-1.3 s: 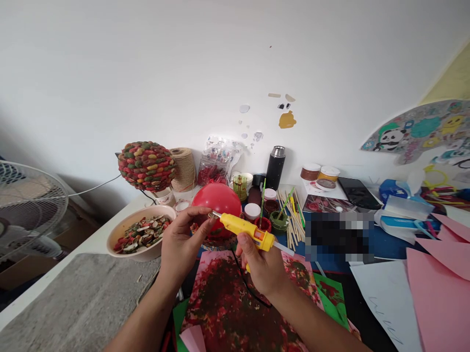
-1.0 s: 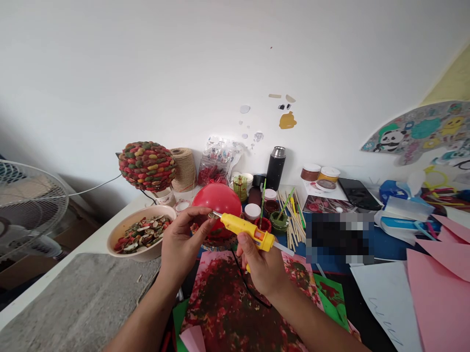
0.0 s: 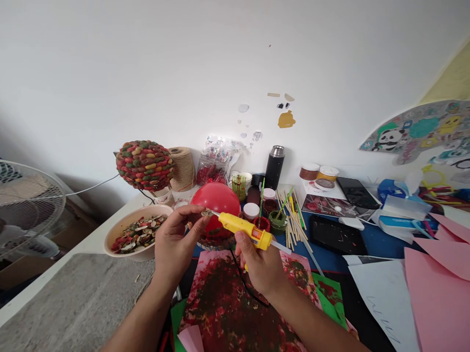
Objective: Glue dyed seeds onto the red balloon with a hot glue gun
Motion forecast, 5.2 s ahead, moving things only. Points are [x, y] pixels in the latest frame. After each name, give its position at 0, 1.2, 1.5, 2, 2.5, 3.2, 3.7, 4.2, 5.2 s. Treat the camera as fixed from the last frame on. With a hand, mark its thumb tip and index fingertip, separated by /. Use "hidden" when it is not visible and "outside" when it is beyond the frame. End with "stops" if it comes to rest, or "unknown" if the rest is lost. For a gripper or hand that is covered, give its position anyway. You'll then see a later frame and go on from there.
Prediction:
dyed seed shell: [206, 213] [205, 212] [206, 211] [205, 210] [206, 210] [205, 211] [204, 211] [203, 210] [191, 224]
left hand: [207, 216]/[202, 210] [205, 214]/[198, 209] [205, 215]/[198, 209] [206, 214]/[199, 209] [205, 216]/[198, 210] [205, 215]/[199, 209] [204, 214]/[198, 209] [203, 212]/[196, 208] [188, 226]/[193, 223]

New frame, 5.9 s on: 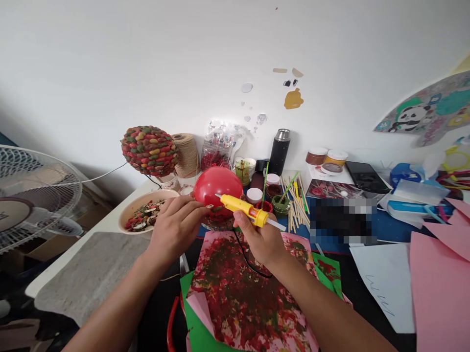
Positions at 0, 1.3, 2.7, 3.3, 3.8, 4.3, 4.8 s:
yellow hot glue gun: [244, 209] [247, 206] [243, 206] [245, 205] [240, 212] [235, 218] [238, 214]
dyed seed shell: [209, 206] [229, 218] hidden [226, 218] [222, 225] [217, 232] [213, 233]
left hand: [203, 214]/[211, 212] [224, 221]/[221, 223] [220, 234]/[234, 232] [184, 217]/[179, 213] [182, 214]/[189, 218] [215, 227]/[200, 247] [209, 232]/[205, 242]
right hand: [235, 210]/[235, 229] [232, 211]/[229, 214] [228, 213]/[227, 214] [233, 210]/[232, 214] [228, 216]/[225, 221] [225, 222]/[222, 227] [224, 220]/[222, 229]

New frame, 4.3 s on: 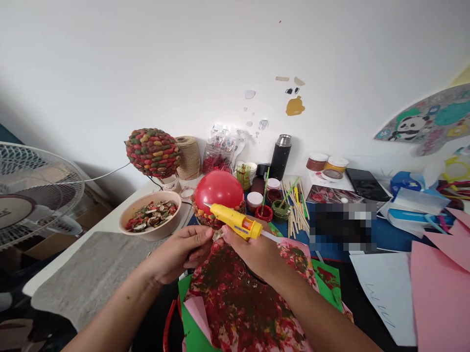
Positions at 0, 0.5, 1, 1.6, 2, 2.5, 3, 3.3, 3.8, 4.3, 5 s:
yellow hot glue gun: [236, 221] [239, 217] [244, 214] [241, 215] [238, 216] [236, 218] [238, 217] [235, 218] stops
dyed seed shell: [217, 235] [213, 236] [203, 209] hidden hidden hidden hidden hidden hidden hidden hidden
left hand: [216, 230]/[200, 249] [209, 235]/[205, 245] [196, 212]/[199, 209] [196, 213]/[202, 209] [197, 211]/[201, 209] [202, 214]/[204, 210] [202, 211]/[204, 208] [203, 208]/[200, 210] [201, 216]/[203, 205] [199, 222]/[204, 212] [174, 224]/[176, 229]

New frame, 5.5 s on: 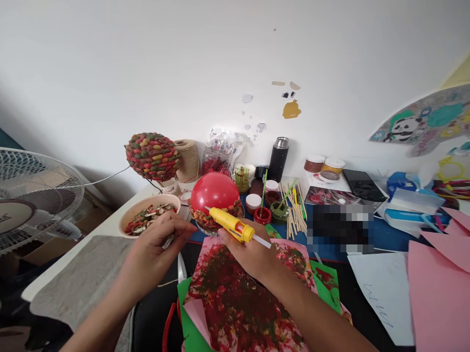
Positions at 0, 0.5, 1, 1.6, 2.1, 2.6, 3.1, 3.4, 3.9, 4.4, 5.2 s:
yellow hot glue gun: [231, 224] [231, 227] [217, 247] [217, 249] [220, 242] [219, 241] [219, 241] [220, 242] [219, 244] [218, 250] [236, 223]
left hand: [188, 229]/[194, 231] [192, 230]/[195, 225] [195, 228]/[200, 206] [206, 232]/[210, 205] [212, 231]/[212, 207] [189, 300]/[192, 298] unknown
right hand: [222, 228]/[222, 234] [219, 231]/[220, 237] [205, 251]/[214, 250] [207, 254]/[209, 239] [210, 245]/[209, 235] [211, 245]/[209, 235] [212, 246]/[210, 238] [208, 247]/[207, 237] [208, 249]/[208, 239] [202, 257]/[207, 250] [221, 231]/[218, 235]

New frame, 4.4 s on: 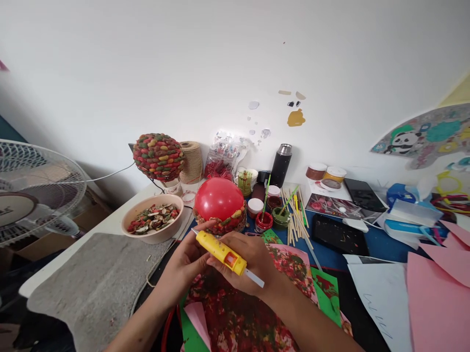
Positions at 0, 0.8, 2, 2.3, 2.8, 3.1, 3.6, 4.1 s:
yellow hot glue gun: [222, 252] [241, 227] [243, 222] [240, 224] [263, 211] [254, 214] [250, 218] [249, 219]
left hand: [216, 252]/[218, 228] [183, 234]/[177, 243] [238, 224]/[228, 245] [237, 256]/[233, 275] [222, 281]/[226, 284] [209, 275]/[214, 288] [211, 282]/[216, 288] [160, 218]/[165, 218]
right hand: [206, 259]/[211, 252] [226, 233]/[222, 237] [233, 227]/[219, 226] [234, 226]/[220, 236] [260, 205]/[245, 220] [249, 211]/[236, 224] [244, 216]/[233, 227] [242, 219]/[231, 230]

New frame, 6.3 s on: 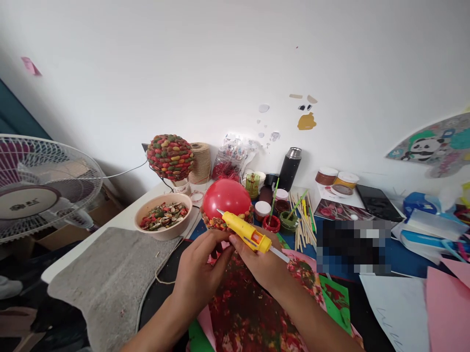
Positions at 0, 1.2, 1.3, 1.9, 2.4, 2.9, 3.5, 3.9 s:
yellow hot glue gun: [247, 232] [256, 226] [255, 226] [255, 227] [262, 218] [262, 217] [272, 214] [256, 226]
dyed seed shell: hidden [214, 204] [212, 206] [215, 210] [225, 222] [239, 241] [220, 223] [209, 213]
left hand: [227, 243]/[234, 242] [214, 205]/[212, 199] [213, 209]/[212, 203] [217, 212]/[214, 207] [225, 225]/[223, 219] [238, 244]/[244, 238] [250, 283]/[264, 283] [209, 215]/[206, 210]
right hand: [232, 232]/[229, 235] [251, 226]/[235, 241] [250, 226]/[235, 242] [250, 226]/[238, 246] [266, 215]/[242, 233] [267, 213]/[240, 224] [278, 206]/[248, 220] [254, 225]/[236, 241]

